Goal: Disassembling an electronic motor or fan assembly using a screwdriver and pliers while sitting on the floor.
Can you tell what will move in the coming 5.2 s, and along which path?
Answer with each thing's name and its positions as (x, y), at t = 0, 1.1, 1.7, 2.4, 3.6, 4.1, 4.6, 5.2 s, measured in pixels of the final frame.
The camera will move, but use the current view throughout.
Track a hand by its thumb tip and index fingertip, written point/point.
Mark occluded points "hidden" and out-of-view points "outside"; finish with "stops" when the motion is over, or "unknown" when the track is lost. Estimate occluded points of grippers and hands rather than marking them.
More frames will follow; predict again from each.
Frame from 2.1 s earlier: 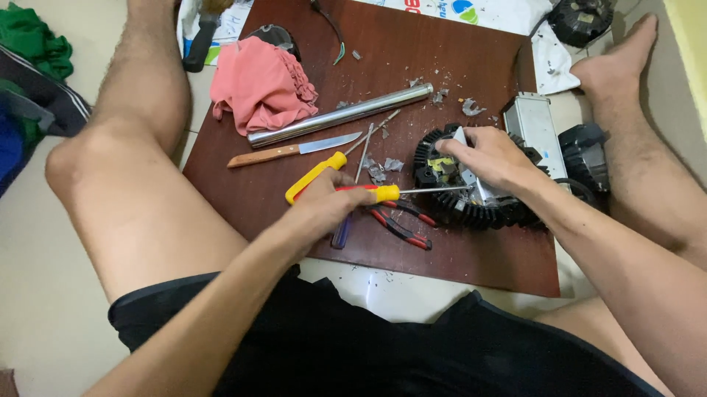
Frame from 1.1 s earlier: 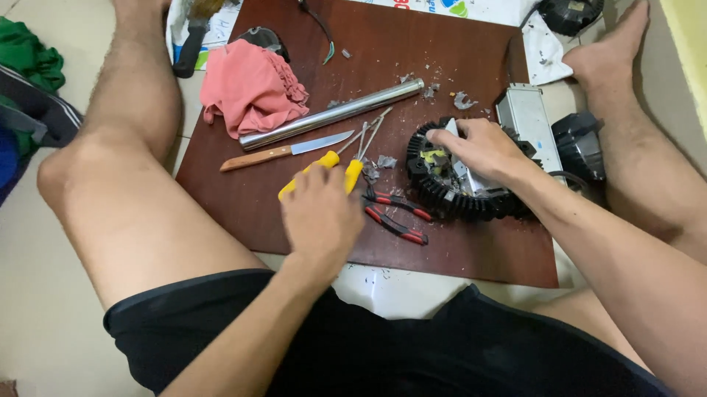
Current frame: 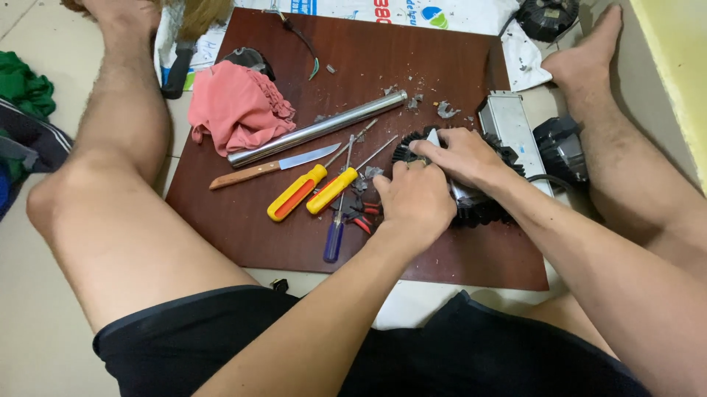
left hand: (436, 193)/(436, 191) (432, 189)/(429, 186) (252, 91)/(233, 68) (397, 138)/(389, 136) (413, 167)/(397, 163) (409, 159)/(392, 159) (393, 146)/(383, 148) (452, 175)/(435, 189)
right hand: (412, 147)/(436, 164) (410, 148)/(433, 161) (416, 150)/(439, 166) (404, 163)/(430, 160) (414, 220)/(431, 232) (477, 118)/(463, 167) (519, 134)/(525, 129) (494, 132)/(492, 158)

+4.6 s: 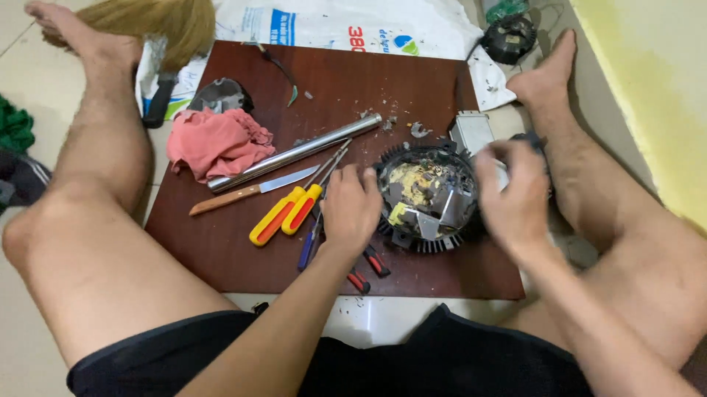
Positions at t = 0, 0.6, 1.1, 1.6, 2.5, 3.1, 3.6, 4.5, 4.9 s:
black round finned motor housing: (426, 195) (423, 207) (415, 212) (424, 209) stops
left hand: (367, 171)/(359, 173) (424, 197)/(410, 210) (444, 233)/(407, 223) (439, 202)/(405, 215) (435, 180)/(401, 209) (432, 177)/(403, 197) (445, 195)/(407, 205) (446, 192)/(407, 207) (460, 204)/(414, 207)
right hand: (482, 156)/(488, 151) (464, 154)/(466, 177) (449, 158)/(458, 182) (447, 161)/(457, 180) (447, 160)/(454, 184) (446, 158)/(455, 178) (445, 159)/(455, 178) (462, 147)/(471, 162) (482, 196)/(478, 206)

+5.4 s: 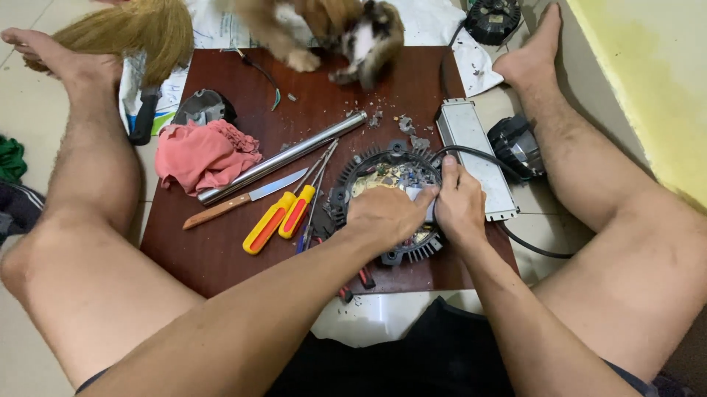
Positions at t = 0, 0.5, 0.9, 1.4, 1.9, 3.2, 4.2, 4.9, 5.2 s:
black round finned motor housing: (394, 202) (394, 204) (389, 198) (395, 204) (409, 200) (400, 210) (407, 210) stops
blue-handled screwdriver: (306, 233) (306, 233) (306, 233) (306, 233) (306, 233) (306, 233) (285, 234) (277, 250) (322, 260)
left hand: (426, 185)/(393, 221) (436, 198)/(408, 211) (404, 226)/(390, 208) (369, 209)/(370, 186) (367, 197)/(356, 148) (372, 230)/(333, 199) (310, 256)/(292, 239) (313, 232)/(318, 238) (343, 258)/(343, 240)
right hand: (449, 157)/(439, 172) (440, 145)/(439, 160) (399, 179)/(453, 162) (413, 212)/(460, 171) (435, 227)/(457, 184) (447, 221)/(449, 168) (469, 216)/(480, 212) (457, 197)/(466, 201) (442, 159)/(464, 171)

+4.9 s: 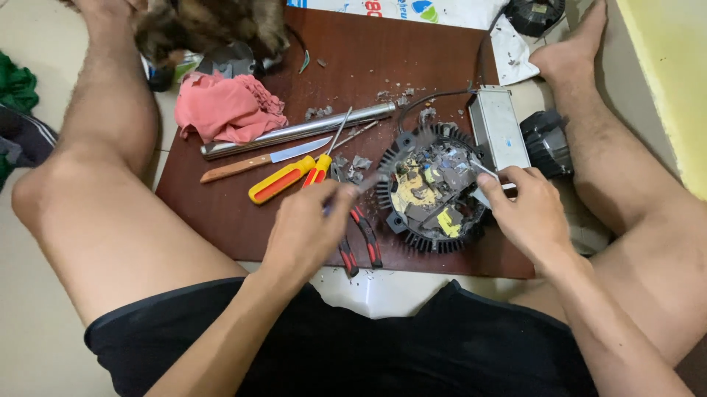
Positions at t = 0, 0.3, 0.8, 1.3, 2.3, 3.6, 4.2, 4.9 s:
black round finned motor housing: (435, 187) (433, 188) (432, 184) (434, 184) (429, 182) (421, 177) stops
blue-handled screwdriver: (342, 197) (382, 213) hidden hidden (408, 205) (406, 236) (400, 199) (397, 196)
left hand: (350, 194)/(350, 202) (376, 223)/(374, 207) (404, 225)/(405, 230) (428, 224)/(436, 232) (409, 207)/(420, 206) (395, 229)/(410, 215) (387, 220)/(404, 211) (388, 205)/(398, 199)
right hand: (489, 176)/(495, 182) (482, 135)/(495, 152) (460, 126)/(461, 142) (466, 130)/(463, 138) (471, 132)/(474, 146) (481, 137)/(469, 153) (474, 133)/(477, 144) (475, 135)/(479, 142)

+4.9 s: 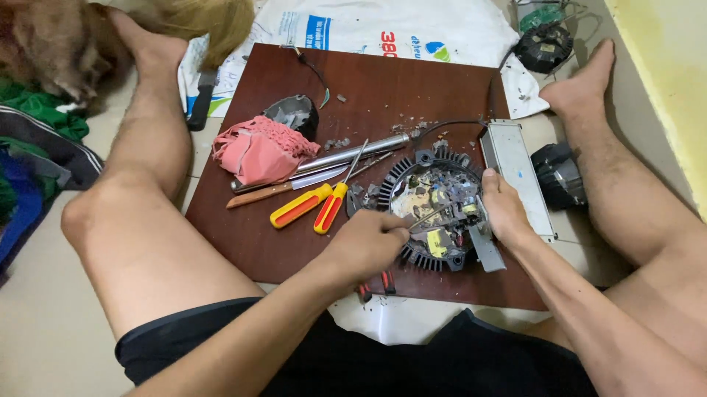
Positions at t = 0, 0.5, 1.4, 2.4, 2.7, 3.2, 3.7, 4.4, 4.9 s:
black round finned motor housing: (435, 207) (433, 201) (436, 202) (433, 214) (419, 208) stops
blue-handled screwdriver: (411, 227) (419, 222) hidden hidden (388, 206) (393, 207) (394, 212) stops
left hand: (402, 235)/(412, 230) (411, 235)/(423, 224) (399, 225)/(398, 223) (434, 178)/(415, 184) (373, 219)/(388, 209) (381, 217)/(394, 207) (381, 228)/(390, 213) (384, 224)/(396, 214) (385, 226)/(398, 215)
right hand: (486, 168)/(492, 174) (490, 165)/(494, 172) (464, 183)/(482, 160) (535, 77)/(590, 38) (531, 71)/(598, 35) (439, 232)/(443, 187) (450, 226)/(454, 182) (462, 219)/(458, 193) (458, 221)/(457, 198)

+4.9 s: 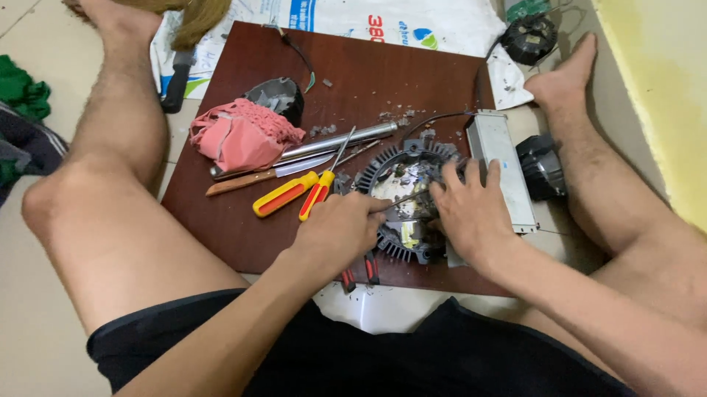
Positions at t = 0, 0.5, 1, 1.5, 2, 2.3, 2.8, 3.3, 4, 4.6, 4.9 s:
black round finned motor housing: (414, 200) (414, 199) (415, 191) (421, 171) (419, 174) (423, 172) (419, 176) (426, 173) (417, 186) (415, 192) (413, 191)
blue-handled screwdriver: (387, 208) (387, 213) (315, 216) (331, 214) (318, 233) (279, 224) (279, 224) (279, 224) (279, 224) hidden hidden
red and black pliers: (358, 270) (358, 270) (358, 270) (358, 270) (368, 221) (361, 218) (367, 195) (423, 169) (398, 207) (454, 224) (458, 214)
left hand: (376, 218)/(388, 207) (373, 228)/(387, 214) (314, 227)/(322, 207) (339, 233)/(321, 220) (341, 230)/(330, 220) (315, 235)/(309, 221) (308, 213)/(307, 192) (376, 190)/(387, 144) (412, 213)/(392, 207) (388, 238)/(374, 245) (382, 223)/(372, 220)
right hand: (447, 213)/(447, 190) (435, 242)/(433, 206) (436, 197)/(448, 184) (494, 155)/(494, 149) (453, 168)/(472, 172) (469, 164)/(476, 176) (461, 158)/(474, 165) (461, 156)/(473, 164) (422, 131)/(437, 141) (432, 139)/(444, 147) (437, 140)/(441, 152)

